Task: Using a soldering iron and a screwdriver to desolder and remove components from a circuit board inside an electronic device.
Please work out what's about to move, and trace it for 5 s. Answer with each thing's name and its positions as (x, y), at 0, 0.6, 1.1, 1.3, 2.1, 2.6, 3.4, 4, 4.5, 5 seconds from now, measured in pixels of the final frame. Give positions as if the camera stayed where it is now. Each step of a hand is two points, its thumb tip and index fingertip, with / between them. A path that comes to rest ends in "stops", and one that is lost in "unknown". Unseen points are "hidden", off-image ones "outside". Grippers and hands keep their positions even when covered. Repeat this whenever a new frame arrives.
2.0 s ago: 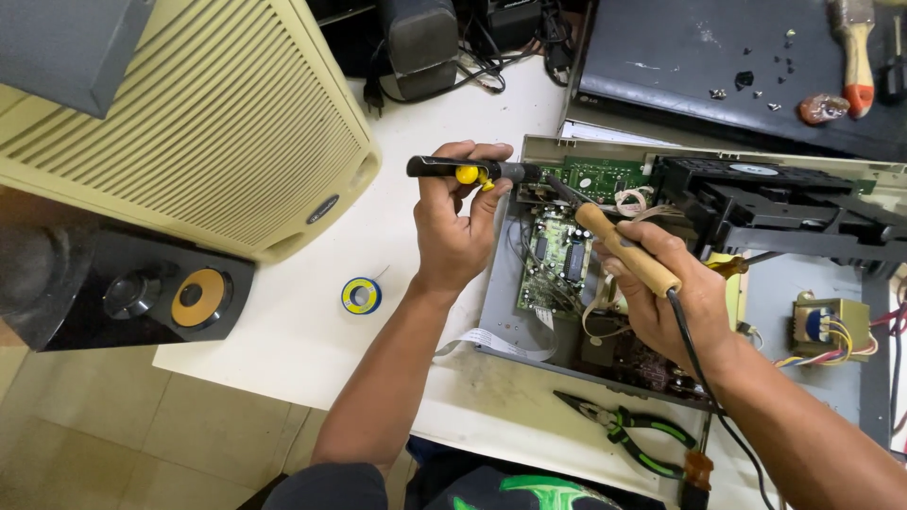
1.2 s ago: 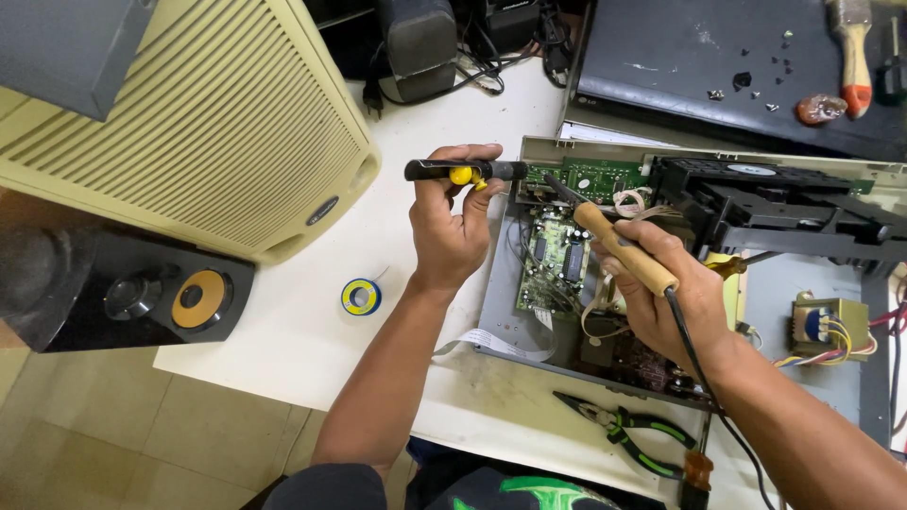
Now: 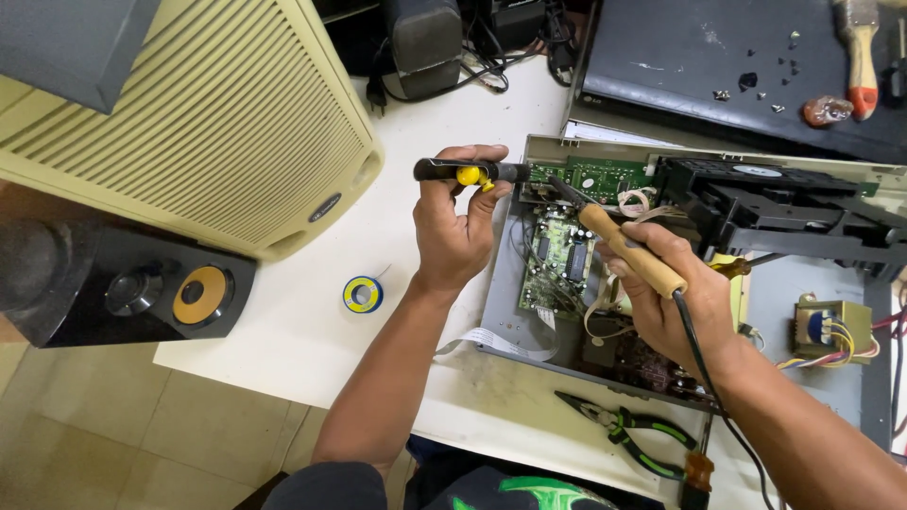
wooden-handled soldering iron: (615, 237) (605, 241) (594, 247) (596, 246) (614, 241) (620, 242) (616, 241) (632, 240) (629, 258) (649, 353)
black and yellow desoldering pump: (476, 171) (477, 173) (476, 173) (477, 172) (496, 169) (534, 167) (467, 158) (449, 153) (438, 201) (444, 175)
left hand: (504, 180)/(474, 154) (507, 184)/(476, 154) (509, 185)/(475, 155) (507, 184)/(475, 154) (506, 183)/(495, 150) (530, 182)/(520, 156) (448, 181)/(433, 154) (442, 157)/(416, 132) (451, 189)/(429, 150) (300, 219)/(274, 205)
right hand: (613, 256)/(630, 224) (601, 269)/(612, 234) (596, 279)/(602, 246) (595, 275)/(602, 243) (610, 265)/(625, 233) (616, 266)/(631, 234) (611, 262)/(622, 230) (626, 258)/(634, 228) (634, 297)/(651, 250) (703, 426)/(701, 373)

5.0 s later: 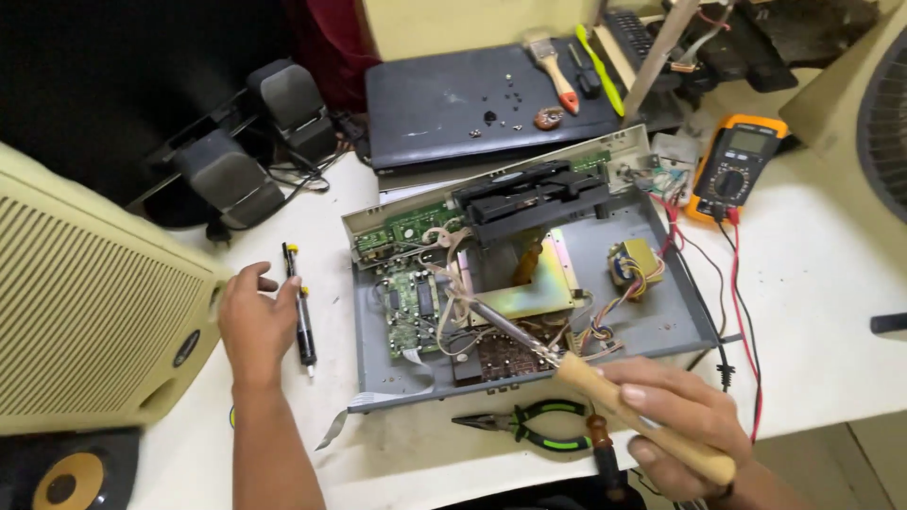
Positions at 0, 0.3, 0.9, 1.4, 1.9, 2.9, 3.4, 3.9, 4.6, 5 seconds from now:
wooden-handled soldering iron: (588, 380) (715, 402) (791, 424) (689, 375) (584, 293) (573, 289) stops
blue and yellow solder wire spool: (234, 417) (234, 417) (234, 417) (370, 302) (451, 264) (483, 235) (484, 219) (484, 205) stops
left hand: (293, 279)/(270, 268) (274, 318)/(250, 299) (365, 313)/(335, 284) (388, 283)/(394, 254) (478, 222)/(472, 224) (492, 225)/(488, 219) stops
right hand: (639, 444)/(630, 393) (772, 442)/(709, 412) (835, 463)/(800, 427) (728, 437)/(716, 368) (584, 321)/(585, 285) (575, 319)/(575, 284) stops

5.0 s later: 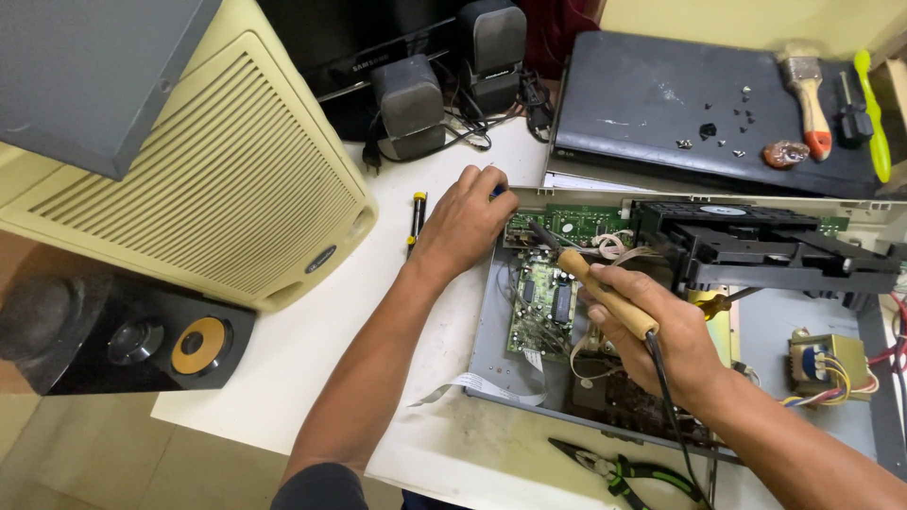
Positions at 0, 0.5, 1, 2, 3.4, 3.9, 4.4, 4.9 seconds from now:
wooden-handled soldering iron: (591, 279) (590, 279) (589, 279) (590, 279) (593, 278) (592, 279) (612, 278) (619, 290)
blue and yellow solder wire spool: (499, 190) (499, 191) (498, 191) (500, 191) (495, 188) (490, 185) (490, 247) (562, 335)
left hand: (510, 208)/(506, 208) (511, 208)/(506, 209) (513, 207)/(506, 209) (512, 208)/(506, 210) (515, 210)/(508, 204) (503, 215)/(506, 206) (517, 248)/(501, 231) (587, 338)/(568, 318)
right hand: (591, 308)/(593, 272) (592, 307)/(593, 271) (591, 307)/(592, 271) (590, 308)/(589, 273) (593, 307)/(594, 271) (592, 310)/(593, 272) (615, 329)/(598, 312) (612, 362)/(613, 342)

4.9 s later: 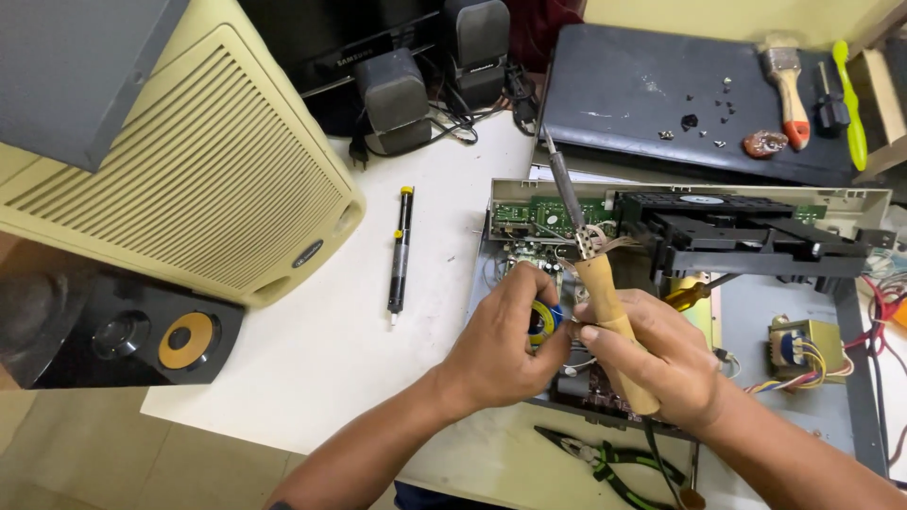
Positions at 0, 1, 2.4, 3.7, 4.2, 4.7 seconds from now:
wooden-handled soldering iron: (597, 276) (635, 265) (571, 270) stops
blue and yellow solder wire spool: (543, 322) (471, 254) (467, 204) stops
left hand: (567, 325)/(549, 305) (501, 244)/(501, 242) (484, 200)/(480, 201) stops
right hand: (591, 346)/(590, 327) (614, 341)/(626, 309) (569, 292)/(570, 263) stops

